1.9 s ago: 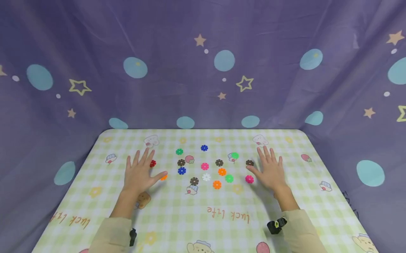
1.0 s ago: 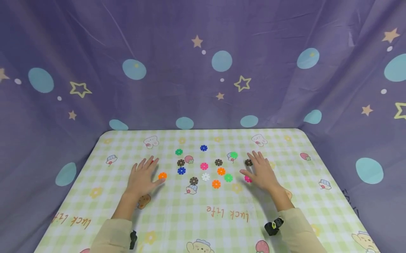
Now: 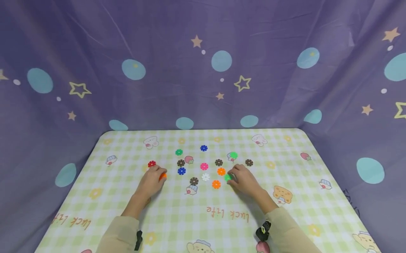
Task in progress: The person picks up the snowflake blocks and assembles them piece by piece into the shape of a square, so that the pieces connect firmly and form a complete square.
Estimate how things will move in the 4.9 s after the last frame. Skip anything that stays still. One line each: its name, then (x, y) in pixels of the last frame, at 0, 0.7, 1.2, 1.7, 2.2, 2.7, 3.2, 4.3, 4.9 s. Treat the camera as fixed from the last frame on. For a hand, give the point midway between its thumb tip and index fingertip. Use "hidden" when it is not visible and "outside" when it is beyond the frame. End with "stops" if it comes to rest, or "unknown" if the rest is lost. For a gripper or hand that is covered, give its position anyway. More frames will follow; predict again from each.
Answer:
orange snowflake block: (163, 176) (164, 178) (179, 181) (193, 181) (198, 180) (200, 180) (200, 183) (187, 177) (182, 179)
light green snowflake block: (228, 178) (227, 179) (220, 179) (214, 177) (210, 178) (207, 179) (206, 182) (194, 176) (189, 178)
left hand: (161, 175) (163, 177) (175, 178) (188, 178) (192, 178) (194, 177) (195, 181) (182, 174) (177, 177)
right hand: (223, 178) (220, 180) (215, 179) (210, 177) (207, 178) (204, 179) (203, 183) (218, 172) (242, 176)

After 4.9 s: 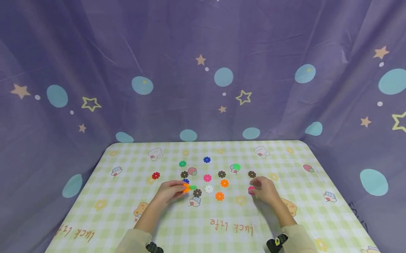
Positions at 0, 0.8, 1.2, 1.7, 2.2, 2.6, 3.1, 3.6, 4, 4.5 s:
orange snowflake block: (186, 188) (187, 189) (189, 190) (194, 190) (197, 190) (198, 191) (201, 191) (202, 188) (198, 187) (194, 191)
light green snowflake block: (193, 188) (194, 189) (196, 189) (201, 190) (204, 190) (205, 190) (207, 190) (209, 188) (205, 189) (201, 191)
pink snowflake block: (252, 190) (248, 189) (237, 190) (222, 189) (215, 190) (212, 191) (213, 191) (215, 189) (211, 190) (208, 191)
left hand: (181, 186) (183, 188) (185, 188) (190, 189) (192, 189) (194, 190) (196, 190) (196, 186) (198, 187) (198, 190)
right hand: (245, 187) (242, 189) (234, 187) (219, 188) (212, 189) (210, 189) (210, 190) (212, 189) (209, 189) (206, 189)

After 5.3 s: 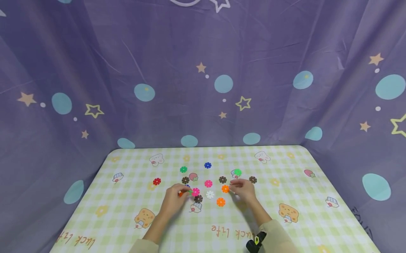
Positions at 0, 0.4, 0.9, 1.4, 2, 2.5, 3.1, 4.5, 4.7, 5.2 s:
orange snowflake block: (181, 193) (181, 193) (181, 194) (184, 195) (187, 194) (190, 194) (189, 194) (177, 192) (175, 193) (173, 191)
light green snowflake block: (190, 192) (188, 192) (190, 192) (193, 195) (196, 194) (196, 194) (198, 192) (186, 191) (184, 191) (181, 190)
pink snowflake block: (196, 192) (195, 191) (196, 192) (199, 195) (202, 194) (203, 194) (203, 192) (192, 191) (189, 191) (187, 189)
orange snowflake block: (225, 189) (225, 189) (226, 189) (219, 191) (213, 191) (210, 193) (210, 191) (198, 190) (196, 190) (194, 187)
left hand: (186, 191) (185, 191) (186, 191) (189, 194) (192, 192) (193, 192) (194, 191) (182, 190) (180, 189) (178, 188)
right hand: (226, 185) (221, 189) (221, 189) (216, 190) (210, 192) (207, 193) (206, 191) (197, 197) (194, 198) (194, 200)

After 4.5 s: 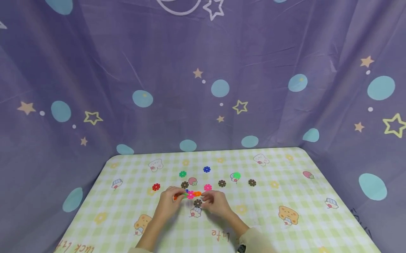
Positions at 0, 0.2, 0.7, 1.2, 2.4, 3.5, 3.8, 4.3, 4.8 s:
orange snowflake block: (176, 197) (174, 197) (172, 196) (172, 197) (179, 199) (187, 194) (192, 190) (202, 179) (203, 177)
light green snowflake block: (185, 195) (183, 195) (181, 194) (181, 195) (188, 199) (191, 196) (194, 194) (202, 185) (203, 183)
pink snowflake block: (191, 195) (188, 195) (186, 193) (186, 195) (193, 199) (196, 200) (198, 198) (204, 190) (204, 190)
orange snowflake block: (197, 194) (195, 193) (193, 191) (193, 193) (200, 197) (200, 205) (201, 203) (206, 197) (204, 196)
brown snowflake block: (198, 203) (198, 203) (199, 203) (200, 204) (207, 196) (205, 208) (205, 207) (207, 202) (206, 202)
left hand: (181, 194) (179, 194) (177, 192) (176, 194) (184, 197) (188, 194) (189, 189) (191, 198) (198, 202)
right hand: (197, 201) (194, 202) (193, 204) (195, 202) (203, 196) (202, 205) (203, 205) stops

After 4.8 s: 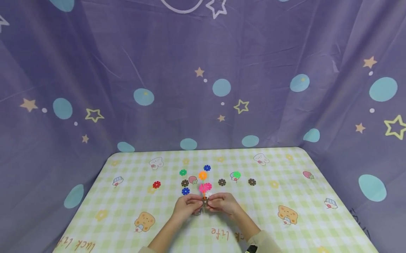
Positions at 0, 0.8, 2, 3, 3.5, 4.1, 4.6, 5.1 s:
orange snowflake block: (219, 205) (219, 205) (221, 204) (212, 199) (209, 200) (208, 200) stops
right hand: (203, 200) (214, 194) (215, 205) (208, 199) (206, 200) stops

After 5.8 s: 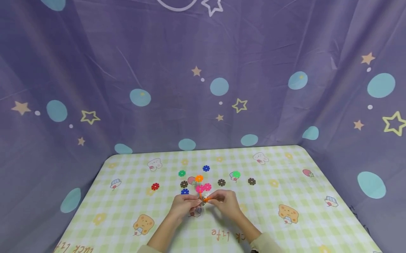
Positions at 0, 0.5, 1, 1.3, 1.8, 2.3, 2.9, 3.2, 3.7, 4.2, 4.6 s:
orange snowflake block: (199, 179) (191, 176) (188, 176) (189, 177) (189, 179) (192, 180) (194, 178) (195, 176) (191, 176) (182, 173) (181, 173)
light green snowflake block: (199, 184) (191, 181) (189, 181) (189, 182) (189, 184) (192, 185) (194, 184) (196, 182) (191, 181) (182, 178) (182, 179)
pink snowflake block: (200, 189) (192, 185) (190, 185) (189, 186) (189, 188) (192, 188) (194, 189) (196, 187) (191, 185) (183, 183) (182, 184)
orange snowflake block: (200, 195) (192, 192) (190, 192) (191, 193) (190, 195) (192, 195) (194, 195) (196, 194) (192, 193) (183, 188) (183, 190)
brown snowflake block: (202, 201) (194, 196) (192, 197) (191, 198) (191, 200) (192, 200) (195, 202) (196, 200) (192, 198) (185, 193) (184, 195)
orange snowflake block: (207, 199) (200, 194) (197, 195) (197, 196) (196, 197) (198, 198) (200, 200) (203, 199) (198, 197) (191, 192) (190, 194)
white snowflake block: (208, 196) (208, 196) (209, 198) (210, 200) (208, 200) (207, 198) (207, 201) (208, 200) (204, 196) (197, 192) (196, 193)
pink snowflake block: (207, 187) (207, 187) (207, 187) (207, 187) (207, 187) (207, 187) (207, 187) (207, 187) (207, 187) (207, 188) (215, 196)
left hand: (196, 200) (188, 196) (186, 196) (185, 196) (185, 199) (186, 198) (189, 200) (190, 199) (187, 197) (179, 193) (179, 195)
right hand: (203, 200) (209, 194) (204, 198) (204, 200) (204, 199) (204, 196) (203, 199) (204, 198) (205, 191) (202, 195) (210, 202)

